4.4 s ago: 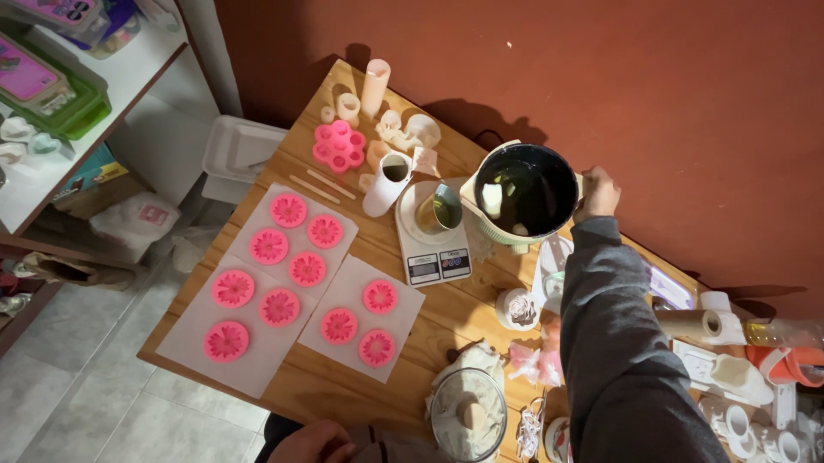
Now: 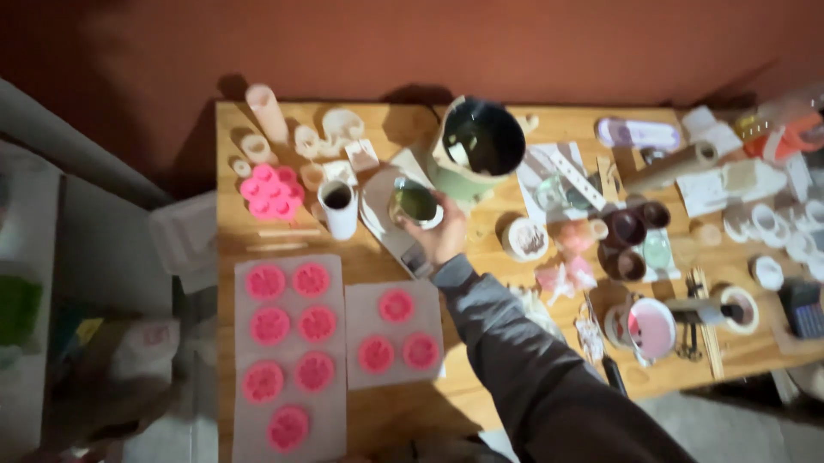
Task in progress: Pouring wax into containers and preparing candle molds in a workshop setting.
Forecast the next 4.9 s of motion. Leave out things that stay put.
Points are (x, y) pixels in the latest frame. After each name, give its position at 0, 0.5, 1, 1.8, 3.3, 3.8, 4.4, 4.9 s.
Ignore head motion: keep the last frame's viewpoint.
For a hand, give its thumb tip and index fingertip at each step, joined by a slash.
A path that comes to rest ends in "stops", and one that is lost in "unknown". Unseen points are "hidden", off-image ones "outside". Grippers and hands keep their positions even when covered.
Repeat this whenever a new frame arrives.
small metal pouring pitcher: (416, 203) (517, 348) (492, 414) (485, 403) stops
glass pot lid with beige knob: hidden (562, 386) (562, 386) (562, 386) (481, 144) (475, 146) (500, 154) (500, 154)
right hand: (399, 222)/(428, 192) (499, 367)/(529, 335) (476, 427)/(508, 402) (532, 406)/(553, 392) (482, 148)/(481, 123) (477, 153)/(475, 128) (637, 233)/(639, 197) outside/(682, 447)

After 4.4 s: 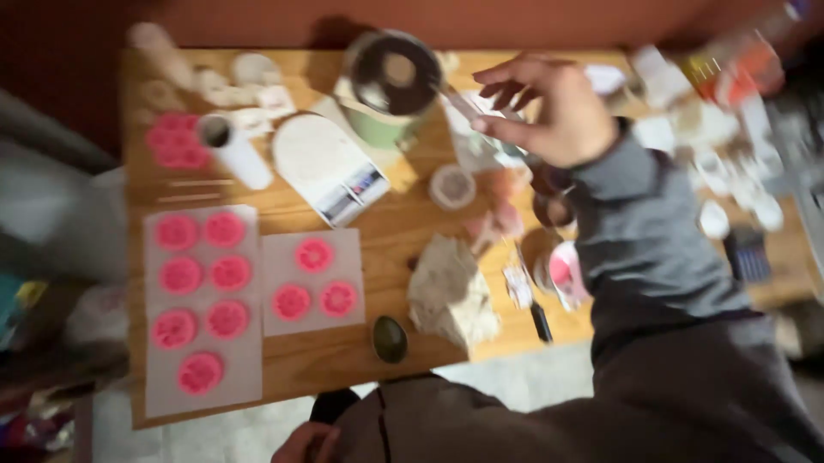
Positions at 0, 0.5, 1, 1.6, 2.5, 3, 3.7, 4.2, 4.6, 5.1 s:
small metal pouring pitcher: (389, 340) (389, 340) (389, 340) (389, 340) (389, 340) (389, 340) (389, 340) (389, 340) (398, 335) (496, 311)
stained off-white cloth rag: (451, 293) (451, 293) (465, 268) (489, 285) outside (540, 456) outside outside (368, 449) (448, 378)
left hand: (337, 434)/(332, 439) (350, 409)/(347, 407) (357, 414)/(350, 412) (358, 409)/(356, 404) (503, 424)/(510, 420) (515, 453)/(524, 441) outside outside outside (424, 423)/(431, 419)
right hand: (485, 125)/(482, 84) (585, 375)/(592, 352) (444, 313)/(446, 296) (525, 291)/(525, 279) outside (612, 458)/(580, 412) outside (390, 374)/(425, 324) (384, 349)/(414, 319) (478, 325)/(513, 295)

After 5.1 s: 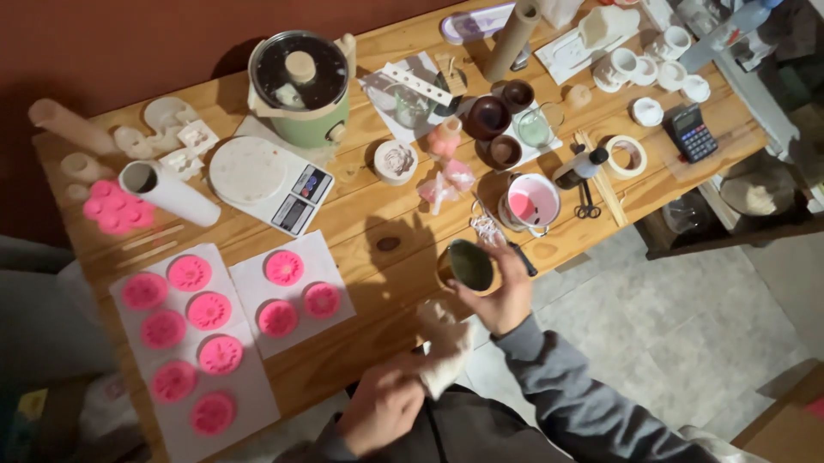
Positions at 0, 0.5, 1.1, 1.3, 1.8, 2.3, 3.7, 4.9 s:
small metal pouring pitcher: (469, 266) (492, 234) (408, 269) (409, 267) (404, 279) stops
stained off-white cloth rag: (443, 345) (422, 284) (433, 291) stops
flat wooden stirring stick: (152, 237) (152, 237) (152, 237) (152, 237) (152, 237) (152, 237) (199, 344) (426, 277)
left hand: (422, 390)/(427, 383) (404, 328)/(380, 297) (400, 387)/(395, 352) (395, 391)/(388, 358) (377, 388)/(368, 356) (175, 327)/(167, 304) (202, 320)/(197, 324) (379, 405)/(375, 401)
right hand: (456, 285)/(482, 247) (477, 258)/(503, 223) (395, 285)/(420, 254) (394, 289)/(424, 251) (446, 311)/(444, 281) (454, 295)/(455, 287) (429, 329)/(424, 310) (434, 273)/(431, 273)

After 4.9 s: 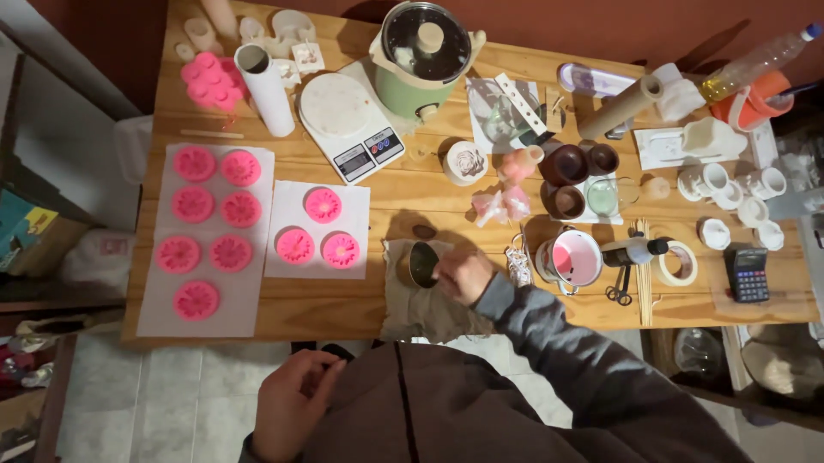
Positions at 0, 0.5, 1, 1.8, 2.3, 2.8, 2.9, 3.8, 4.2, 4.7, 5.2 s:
flat wooden stirring stick: (431, 275) (429, 275) (427, 268) (428, 278) (428, 269) (425, 262) (420, 261) (425, 270) (426, 281) (427, 276) (420, 268)
left hand: (339, 370)/(337, 365) (339, 372)/(337, 366) (339, 372)/(336, 363) (341, 368)/(338, 362) (342, 367)/(339, 359) (342, 365)/(338, 356) (343, 364)/(339, 357) (336, 360)/(334, 350) (321, 353)/(321, 345) (315, 360)/(315, 352) (312, 361)/(311, 352)
right hand: (441, 275)/(437, 273) (436, 273)/(434, 273) (431, 275)/(430, 273) (437, 279)/(433, 276) (435, 272)/(431, 269) (432, 265)/(429, 260) (427, 264)/(424, 258) (433, 275)/(429, 270) (432, 287)/(428, 281) (437, 282)/(430, 276) (433, 270)/(428, 265)

